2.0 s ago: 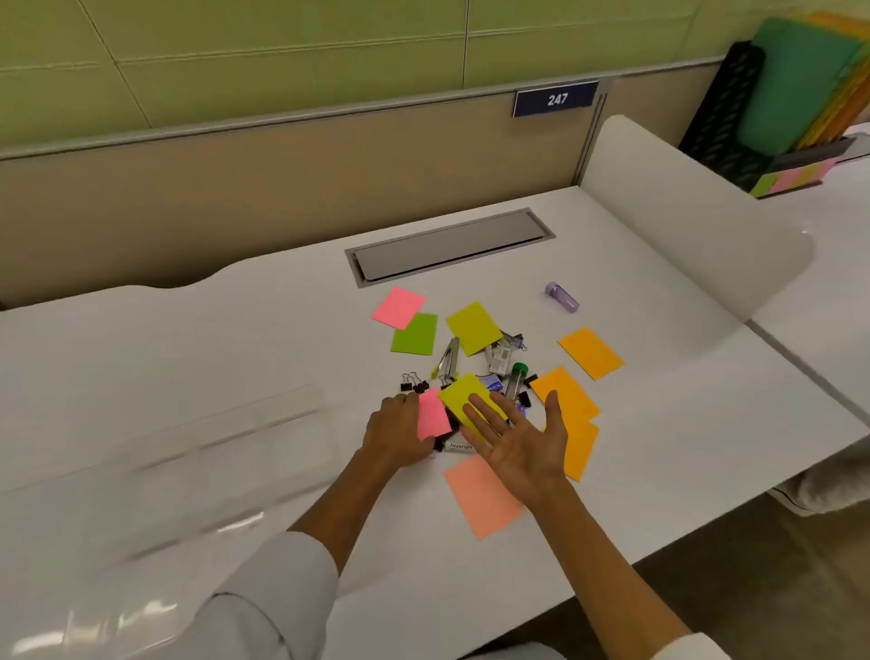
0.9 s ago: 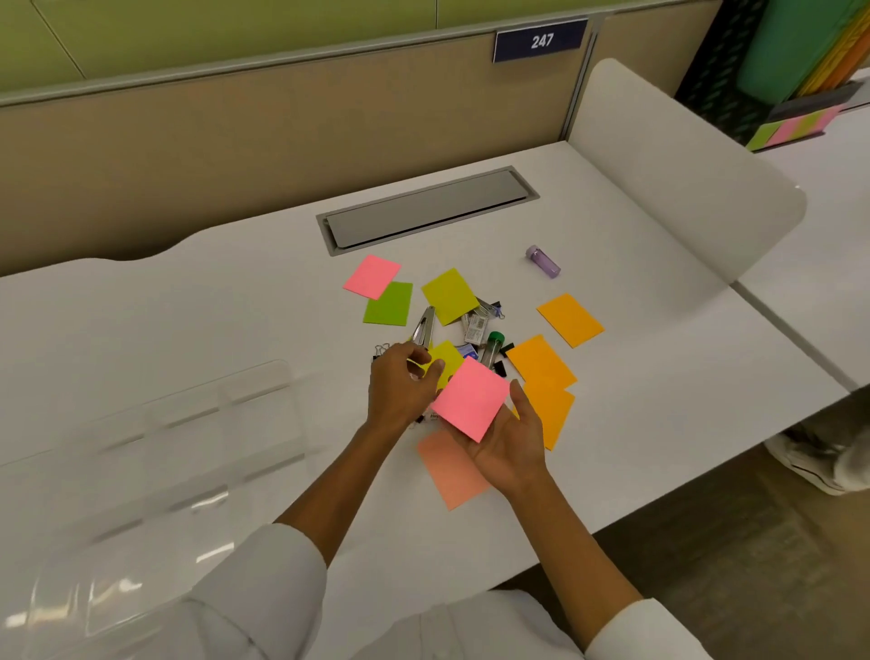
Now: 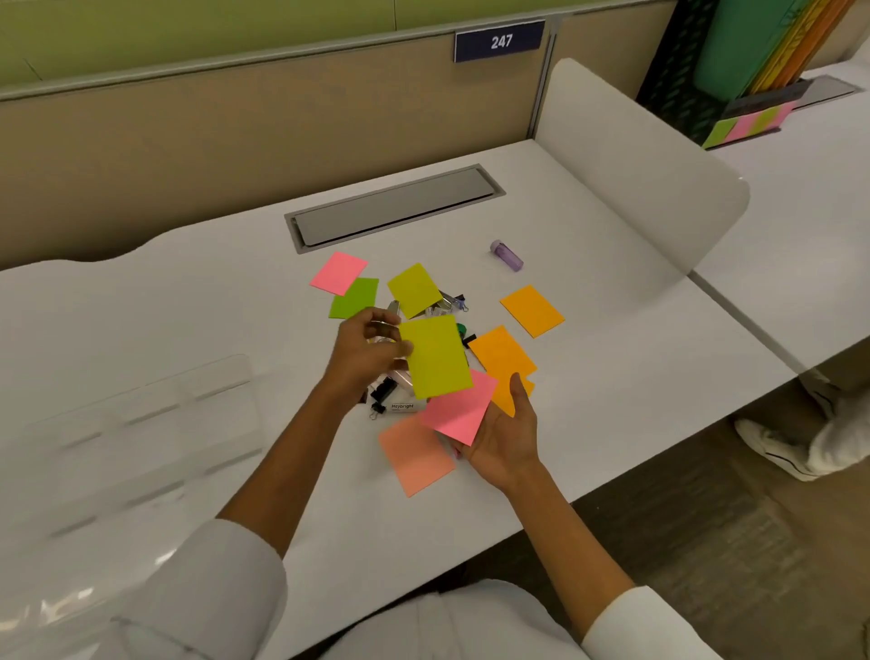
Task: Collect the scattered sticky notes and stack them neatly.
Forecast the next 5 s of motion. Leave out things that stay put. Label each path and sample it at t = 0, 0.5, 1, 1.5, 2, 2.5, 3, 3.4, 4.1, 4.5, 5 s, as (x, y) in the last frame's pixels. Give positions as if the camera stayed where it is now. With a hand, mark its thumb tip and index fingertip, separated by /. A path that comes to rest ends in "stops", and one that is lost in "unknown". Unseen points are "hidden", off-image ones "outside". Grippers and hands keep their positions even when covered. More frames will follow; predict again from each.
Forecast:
pink sticky note pad: (459, 410) (476, 441) (480, 475) (492, 451) (497, 381) (461, 417) (466, 413) hidden hidden hidden hidden
yellow-green sticky note pad: (436, 355) (466, 402) (469, 430) (487, 413) (451, 358) (408, 375) (418, 366) (423, 364) hidden hidden hidden
salmon sticky note pad: (415, 453) (415, 453) (416, 448) (439, 394) (458, 398) (433, 410) (438, 401) (433, 400) hidden hidden hidden
orange sticky note pad: (508, 395) (508, 395) (508, 395) (508, 395) (508, 395) (508, 395) (504, 394) (479, 388) (439, 379) (431, 380) (437, 374)
orange sticky note pad: (502, 354) (502, 354) (502, 354) (502, 354) (502, 354) (502, 354) (502, 354) (502, 354) (494, 353) (496, 346) (452, 351)
left hand: (409, 350)/(400, 328) (409, 423)/(398, 405) (391, 453)/(385, 420) (413, 386)/(406, 363) (457, 378)/(453, 375) (425, 402)/(420, 398) (430, 403)/(414, 391) (423, 377)/(423, 379) (429, 389)/(410, 374) (424, 394)/(400, 378) (443, 364)/(433, 356)
right hand: (511, 376)/(459, 375) (475, 410)/(472, 398) (483, 434)/(480, 425) (504, 395)/(479, 390) (477, 389)/(473, 376) (506, 377)/(521, 361) (506, 396)/(519, 365) (489, 384)/(499, 362) (489, 383)/(515, 343) (496, 371)/(514, 331) (451, 395)/(461, 366)

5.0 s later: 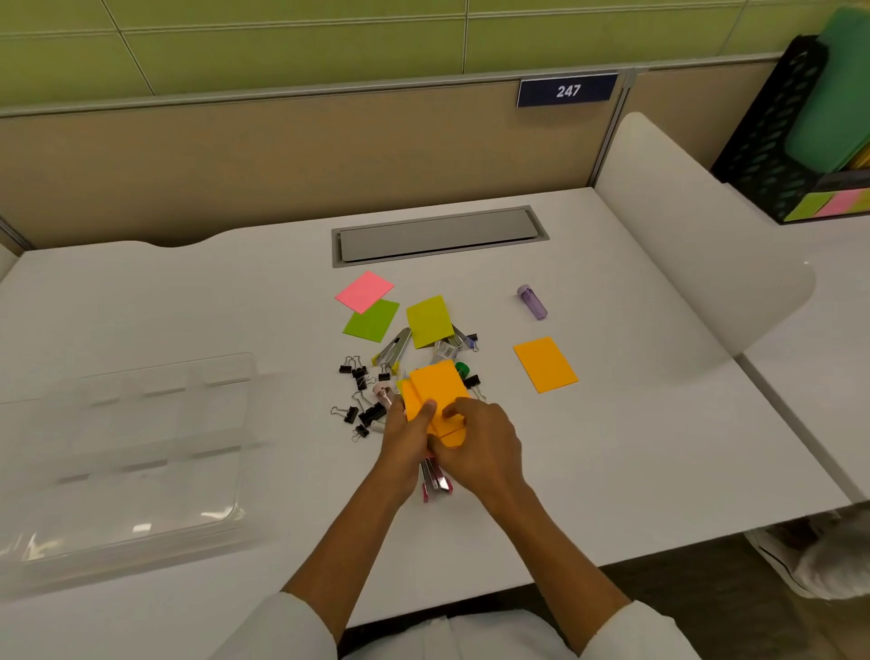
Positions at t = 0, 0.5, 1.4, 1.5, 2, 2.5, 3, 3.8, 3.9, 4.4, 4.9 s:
orange sticky note pad: (419, 411) (464, 424) hidden hidden hidden hidden hidden hidden hidden hidden hidden
orange sticky note pad: (440, 391) (449, 386) (451, 386) (446, 391) (438, 397) (404, 379) hidden hidden hidden hidden hidden
orange sticky note pad: (545, 363) (540, 362) (499, 384) (484, 384) (471, 376) (437, 372) (402, 376) (370, 365) (368, 366) (302, 341) (294, 330)
yellow-green sticky note pad: (430, 321) (430, 321) (430, 321) (430, 321) (430, 321) (430, 321) (430, 321) (408, 303) (388, 317) (335, 350) (325, 340)
left hand: (429, 402)/(424, 391) (437, 403)/(427, 388) (437, 385)/(438, 381) (439, 387)/(438, 385) (431, 391)/(426, 379) (397, 361)/(417, 370) (386, 352)/(383, 359) (322, 334)/(354, 338) (319, 333)/(354, 336) (312, 339)/(313, 336) (310, 324)/(309, 323)
right hand: (427, 435)/(447, 408) (523, 386)/(552, 366) (525, 378)/(528, 375) (499, 389)/(506, 384) (464, 400)/(471, 383) (435, 406)/(434, 389) (410, 375)/(415, 341) (425, 301)/(427, 296) (402, 321)/(407, 315) (371, 313)/(391, 297) (361, 340)/(387, 294)

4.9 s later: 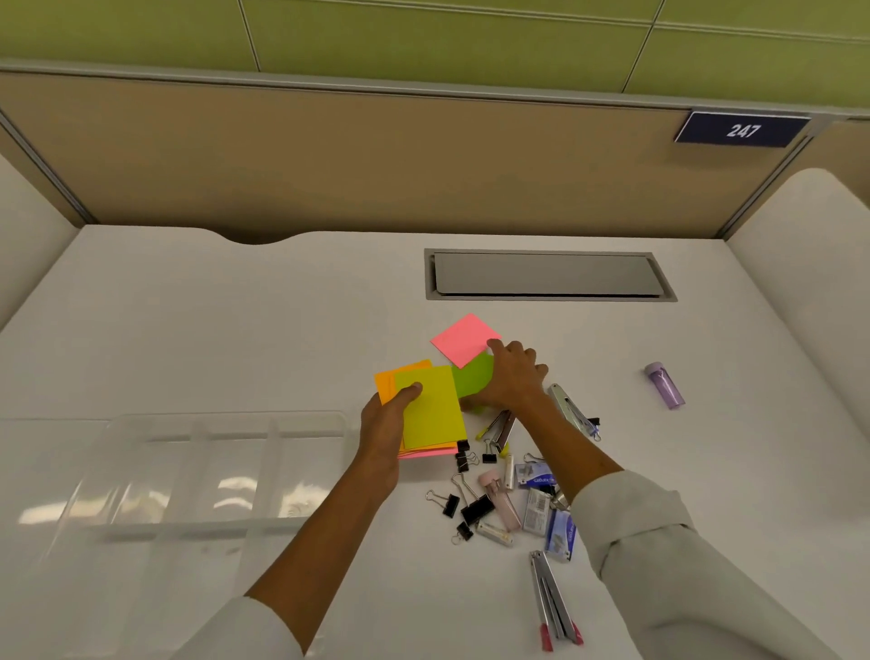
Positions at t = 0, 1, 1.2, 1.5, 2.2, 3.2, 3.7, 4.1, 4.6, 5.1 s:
orange sticky note pad: (387, 381) (405, 393) (394, 388) (381, 369) (381, 365) hidden hidden hidden hidden hidden
yellow-green sticky note pad: (430, 407) (447, 461) (469, 426) (458, 411) (453, 407) hidden hidden hidden hidden hidden
green sticky note pad: (473, 376) (449, 417) (435, 408) (423, 395) (418, 387) hidden hidden hidden hidden hidden
pink sticky note pad: (465, 339) (465, 339) (465, 339) (449, 345) (495, 342) (437, 462) (446, 496) (452, 532) (409, 565) (220, 532)
left hand: (418, 389)/(413, 383) (422, 394)/(430, 395) (416, 395)/(419, 392) (388, 379)/(405, 381) (368, 359)/(401, 363) (412, 441)/(435, 440) (425, 443)/(499, 464) (424, 466)/(507, 475) (352, 493)/(461, 494) (106, 483)/(249, 477)
right hand: (459, 401)/(491, 345) (463, 390)/(467, 381) (469, 358)/(474, 357) (451, 363)/(471, 333) (500, 347)/(507, 347) (426, 547)/(435, 403) (447, 599)/(426, 437) (453, 650)/(422, 469) outside/(359, 496) (194, 636)/(167, 468)

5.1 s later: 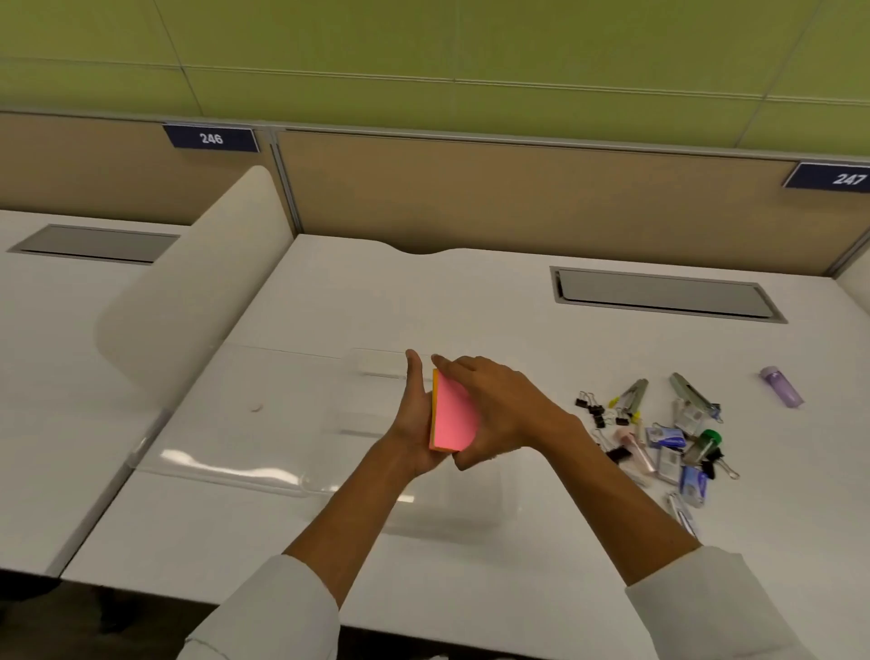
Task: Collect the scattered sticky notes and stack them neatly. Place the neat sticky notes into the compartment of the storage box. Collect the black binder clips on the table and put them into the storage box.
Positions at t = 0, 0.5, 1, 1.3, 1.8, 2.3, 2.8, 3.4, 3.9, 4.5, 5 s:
pink sticky note pad: (453, 412) (374, 379) (365, 382) (369, 398) stops
large black binder clip: (618, 453) (618, 453) (618, 453) (618, 453) (618, 453) (618, 453) (618, 453) (618, 455) (618, 456) (636, 439) (697, 477)
left hand: (419, 349)/(480, 373) (376, 452)/(339, 384) (371, 463)/(328, 395) (372, 461)/(332, 393) (479, 454)/(440, 372) (617, 479)/(608, 430) (596, 468)/(600, 449) (663, 456)/(649, 424) (615, 469)/(616, 444) (643, 453)/(639, 435) (656, 423)/(649, 413)
right hand: (454, 460)/(437, 355) (365, 414)/(364, 335) (356, 415)/(350, 339) (353, 420)/(358, 344) (446, 417)/(459, 355) (701, 449)/(663, 445) (741, 485)/(678, 472) (687, 450)/(636, 437) (734, 453)/(678, 445) (717, 447)/(662, 445) (693, 454)/(674, 443)

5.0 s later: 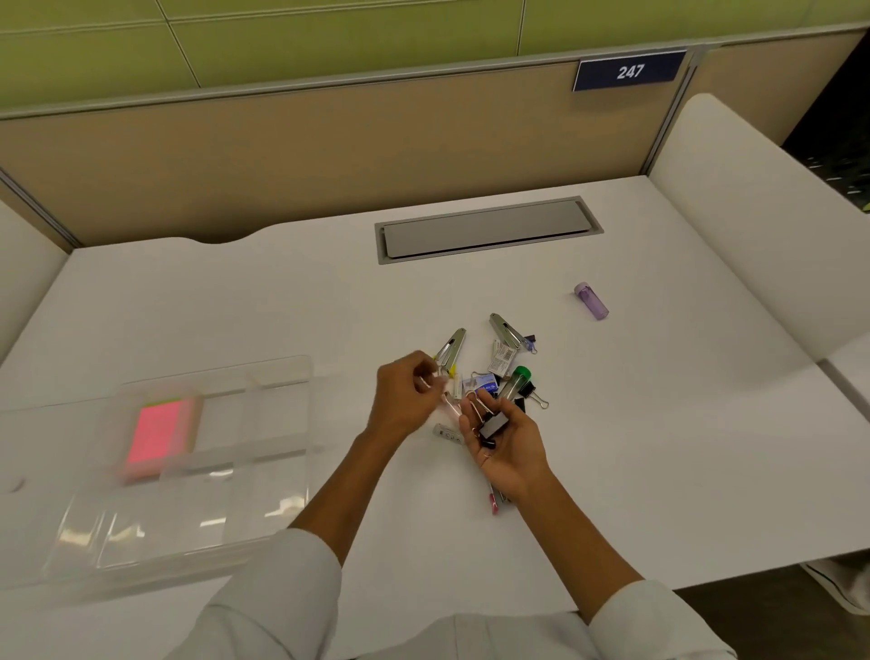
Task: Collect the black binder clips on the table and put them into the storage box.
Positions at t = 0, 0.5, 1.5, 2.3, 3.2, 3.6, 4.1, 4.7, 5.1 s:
bunch of black binder clips: (491, 426) (492, 419) (476, 410) (499, 423) (510, 428) (533, 421) (553, 425) (554, 423) (549, 429)
left hand: (447, 382)/(439, 374) (421, 385)/(421, 370) (480, 395)/(473, 373) (439, 386)/(443, 381) (482, 383)/(478, 367) (509, 372)/(496, 357) (506, 359)/(487, 349) (486, 389)/(491, 370) (471, 392)/(473, 363)
right hand: (492, 401)/(469, 397) (498, 392)/(468, 391) (488, 378)/(465, 375) (514, 397)/(485, 392) (539, 402)/(500, 397) (545, 398)/(522, 393) (569, 400)/(545, 395) (573, 396)/(547, 392) (565, 409)/(540, 400)

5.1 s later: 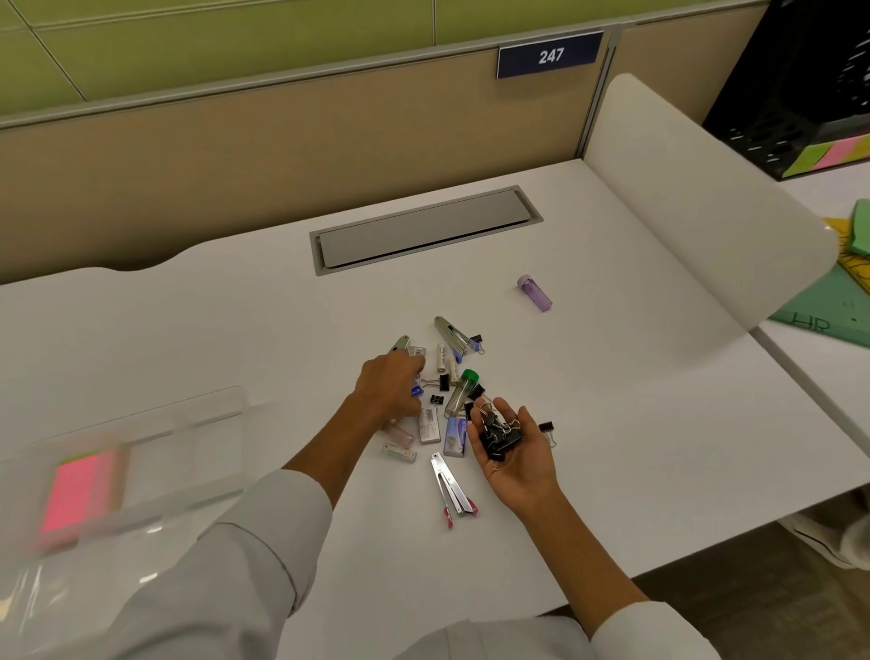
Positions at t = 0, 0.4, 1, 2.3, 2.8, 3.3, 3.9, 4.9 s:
bunch of black binder clips: (499, 433) (501, 437) (494, 436) (578, 446) (560, 444) (552, 446) (540, 444) (543, 440)
left hand: (420, 402)/(420, 372) (437, 385)/(447, 376) (475, 392)/(466, 375) (555, 406)/(545, 405) (496, 407)/(491, 394) (474, 414)/(477, 393) (544, 409)/(532, 390) (546, 427)/(540, 409)
right hand: (513, 409)/(487, 404) (521, 412)/(486, 407) (518, 411)/(481, 407) (594, 421)/(566, 411) (566, 418)/(552, 412) (561, 421)/(535, 412) (552, 418)/(524, 409) (545, 410)/(517, 402)

